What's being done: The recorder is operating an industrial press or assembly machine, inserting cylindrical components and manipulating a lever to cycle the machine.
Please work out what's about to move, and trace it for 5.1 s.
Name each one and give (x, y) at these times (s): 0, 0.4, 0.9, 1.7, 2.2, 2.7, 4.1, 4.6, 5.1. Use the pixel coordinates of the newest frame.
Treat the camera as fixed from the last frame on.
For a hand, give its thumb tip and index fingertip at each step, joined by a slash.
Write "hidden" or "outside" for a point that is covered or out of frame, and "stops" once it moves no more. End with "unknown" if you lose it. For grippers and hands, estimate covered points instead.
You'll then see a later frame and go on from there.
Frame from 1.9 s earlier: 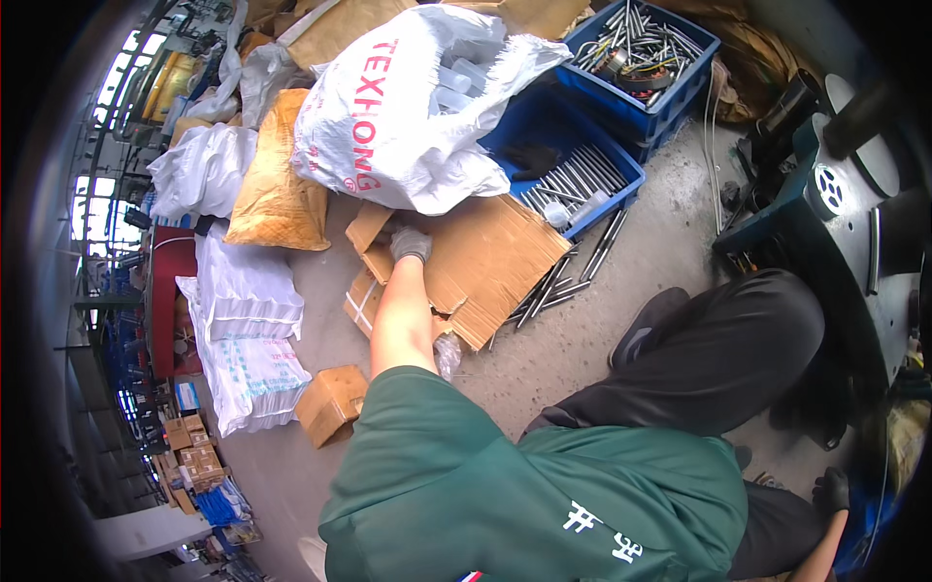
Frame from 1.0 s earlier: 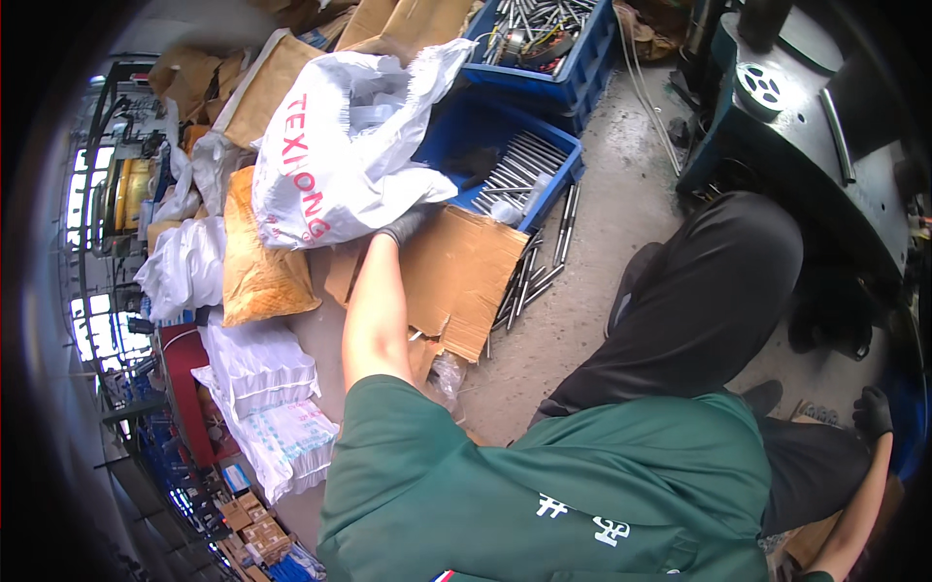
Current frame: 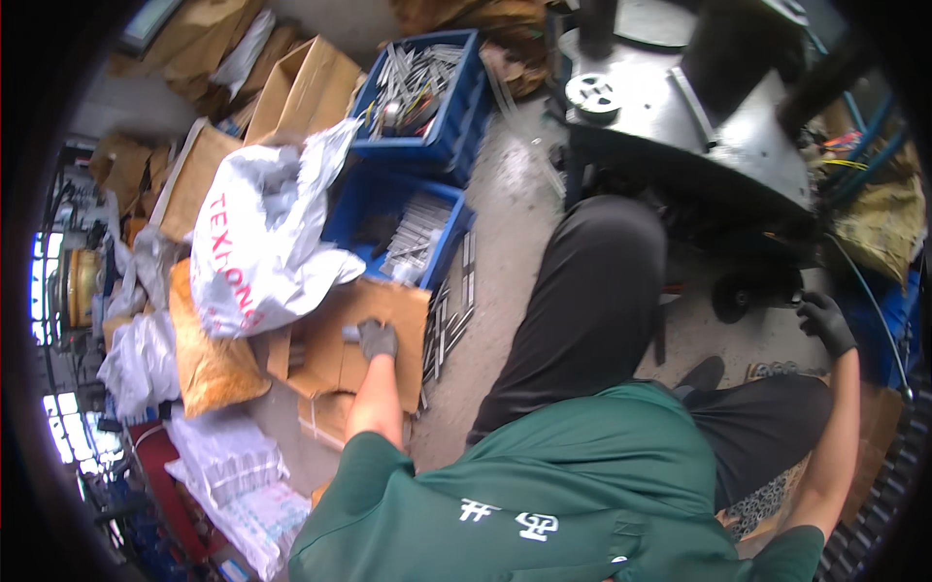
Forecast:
translucent plastic bearing tube: (355, 333) (404, 283) (609, 108) (772, 217) (774, 206) (797, 144) (845, 140) (791, 196) (801, 222)
plastic tube cap: hidden hidden hidden hidden hidden (758, 218) (748, 211) (744, 183) hidden
stack of steel bearings: hidden hidden hidden hidden (760, 194) hidden (810, 163) stops
left hand: (388, 324)/(377, 324) (446, 344)/(436, 338) (585, 97)/(577, 79) (779, 156)/(771, 169) (768, 158)/(766, 178) (769, 189)/(773, 209) (755, 183)/(760, 202) (756, 154)/(762, 166) (790, 214)/(783, 189)
right hand: (806, 305)/(801, 298) (758, 272)/(750, 247) (703, 212)/(723, 142) (771, 240)/(751, 222) (804, 199)/(793, 207) (777, 147)/(803, 139) (827, 134)/(848, 135) (810, 205)/(815, 180) (815, 229)/(814, 218)

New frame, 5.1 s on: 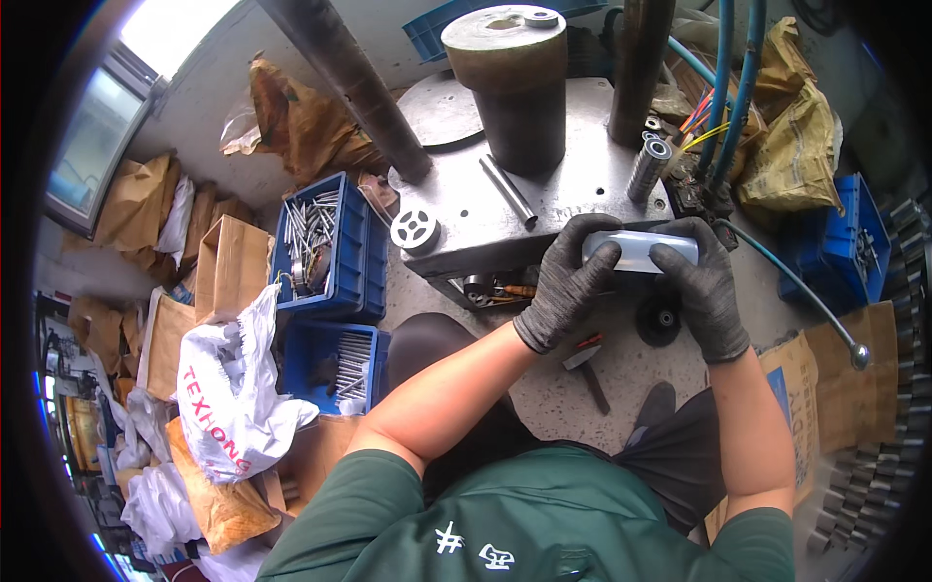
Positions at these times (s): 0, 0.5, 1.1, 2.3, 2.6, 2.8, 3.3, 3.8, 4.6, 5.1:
translucent plastic bearing tube: (641, 252) (643, 275) (229, 346) hidden hidden hidden hidden hidden hidden hidden
left hand: (621, 252)/(614, 225) (629, 291)/(625, 251) (235, 359)/(249, 345) (374, 520)/(374, 522) (358, 546)/(358, 547) (365, 549)/(366, 551) (373, 523)/(373, 516) (380, 483)/(380, 490) (393, 423)/(386, 430) (399, 429)/(389, 433)
right hand: (656, 251)/(660, 235) (656, 288)/(652, 258) (647, 275)/(632, 261) (699, 279)/(687, 267) (728, 264)/(707, 254) (740, 267)/(714, 260) (718, 278)/(708, 267) (699, 310)/(701, 297) (687, 329)/(692, 323) (659, 321)/(663, 302)

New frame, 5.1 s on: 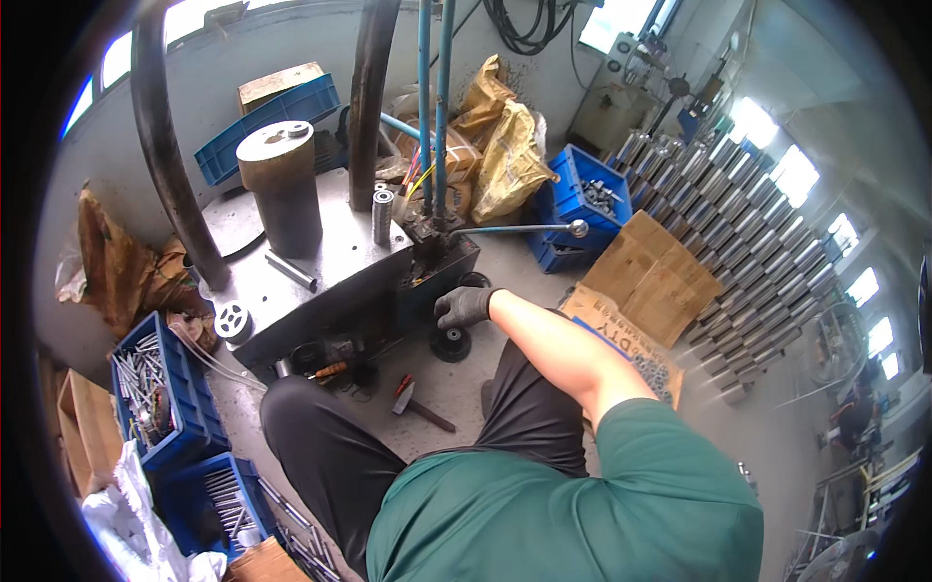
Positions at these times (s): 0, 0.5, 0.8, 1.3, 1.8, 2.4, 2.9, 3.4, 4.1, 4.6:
translucent plastic bearing tube: hidden outside (302, 338) (347, 279) (343, 233) (333, 235) (331, 236) (332, 238) (327, 243) (324, 239)
left hand: (305, 551)/(300, 561) (267, 579)/outside (272, 325)/(266, 335) (317, 240)/(326, 255) (311, 253)/(318, 251) (309, 256)/(317, 254) (316, 262)/(323, 256) (308, 259)/(318, 256) (314, 253)/(324, 247) (301, 252)/(308, 245)
right hand: (441, 326)/(439, 314) (377, 366)/(358, 349) (342, 359)/(315, 307) (354, 285)/(344, 289) (336, 241)/(338, 208) (326, 242)/(325, 205) (328, 250)/(328, 207) (329, 255)/(335, 234) (325, 270)/(325, 251) (324, 249)/(316, 224)

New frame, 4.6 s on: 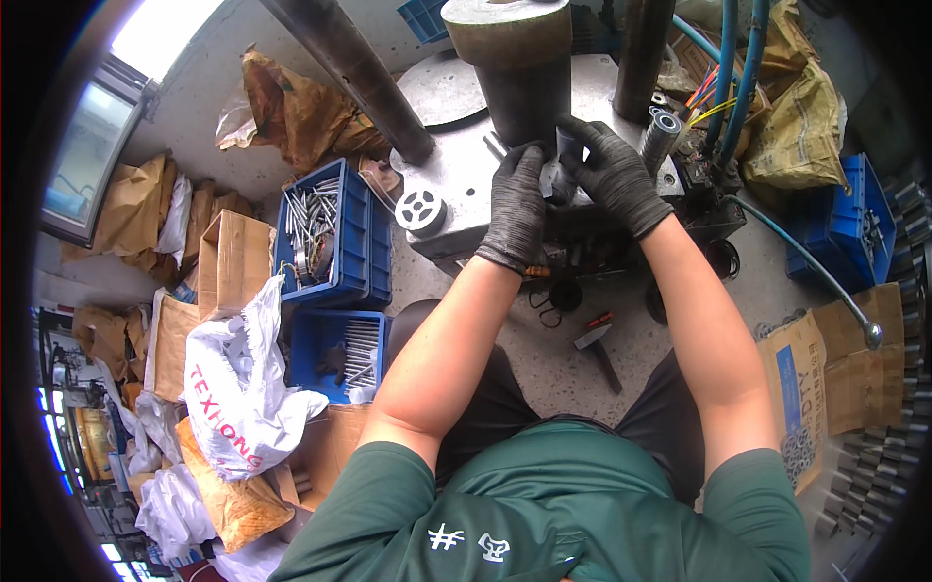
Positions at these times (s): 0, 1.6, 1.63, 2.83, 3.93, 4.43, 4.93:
translucent plastic bearing tube: (569, 143) (633, 275) (616, 274) hidden hidden hidden hidden
left hand: (533, 150)/(545, 143) (599, 283)/(603, 246) (579, 296)/(585, 254) (437, 201)/(408, 177) (455, 224)/(437, 176) (429, 355)/(416, 346) (448, 387)/(437, 380)
right hand: (566, 156)/(563, 120) (659, 265)/(647, 231) (663, 261)/(649, 226) (728, 191)/(722, 179) (691, 195)/(685, 186) (713, 187)/(705, 172) (704, 202)/(699, 188)

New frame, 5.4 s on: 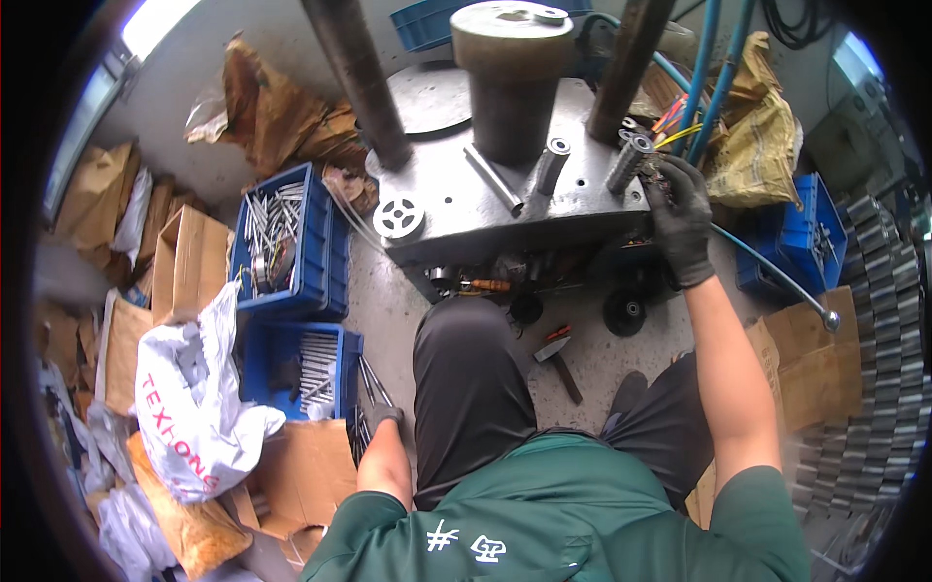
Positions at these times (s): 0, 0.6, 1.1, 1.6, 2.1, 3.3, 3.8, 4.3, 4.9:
thin steel shaft: (377, 384) (315, 310) (321, 184) (345, 167) (357, 168) (373, 162) (399, 151) (399, 148) (504, 203)
single steel bearing: hidden hidden (652, 140) (683, 166) (682, 194) (660, 239) (371, 119) hidden hidden
left hand: (390, 411)/(376, 402) (361, 314)/(367, 313) (374, 193)/(365, 190) (391, 194)/(377, 187) (392, 184)/(380, 177) (401, 191)/(388, 183) (404, 177)/(403, 169) (406, 178)/(394, 155) (441, 182)/(425, 171)
right hand: (655, 185)/(662, 162) (630, 158)/(633, 137) (649, 152)/(657, 132) (684, 175)/(686, 158) (681, 201)/(685, 182) (655, 249)/(650, 231) (377, 130)/(360, 104) (375, 146)/(366, 93) (450, 190)/(442, 186)

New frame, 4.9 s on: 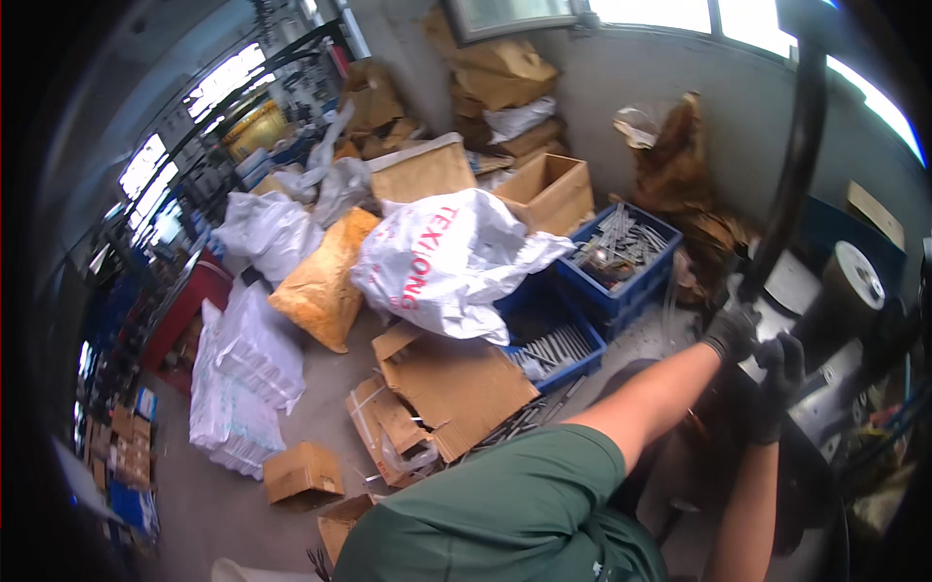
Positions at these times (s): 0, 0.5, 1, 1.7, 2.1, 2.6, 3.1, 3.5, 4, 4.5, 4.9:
metal wheel with holes: hidden (768, 476) (730, 502) (737, 472) (762, 443) (845, 262) (855, 258) (859, 261) (869, 272) stops
thin steel shaft: (777, 381) (784, 469) (759, 445) (751, 421) (766, 403) (849, 210) (857, 209) hidden hidden hidden hidden
single steel bearing: hidden (773, 470) (764, 433) (756, 406) (769, 386) (856, 193) (862, 193) (861, 218) hidden hidden hidden
steel sleeve pipe: (781, 361) (781, 361) (781, 361) (778, 343) (774, 324) (851, 127) (857, 133) (858, 158) (874, 170) (879, 174) (883, 187)
blue lever with ball knob: (845, 551) (845, 551) (845, 551) (845, 551) (845, 551) (845, 551) (845, 551) (845, 551) (846, 541) (829, 547) (818, 558)
left hand: (754, 335)/(752, 319) (758, 483)/(768, 474) (745, 493)/(754, 494) (754, 455)/(756, 455) (774, 431)/(779, 428) (851, 235)/(854, 233) (858, 245)/(856, 242) (872, 237)/(863, 226) (879, 243)/(876, 227) (883, 229)/(876, 230) (890, 241)/(877, 234)
right hand: (775, 344)/(772, 339) (788, 491)/(822, 465) (772, 512)/(779, 498) (721, 531)/(726, 523) (708, 534)/(716, 526) (706, 527)/(716, 513) (700, 531)/(709, 521) (704, 546)/(718, 530) unknown

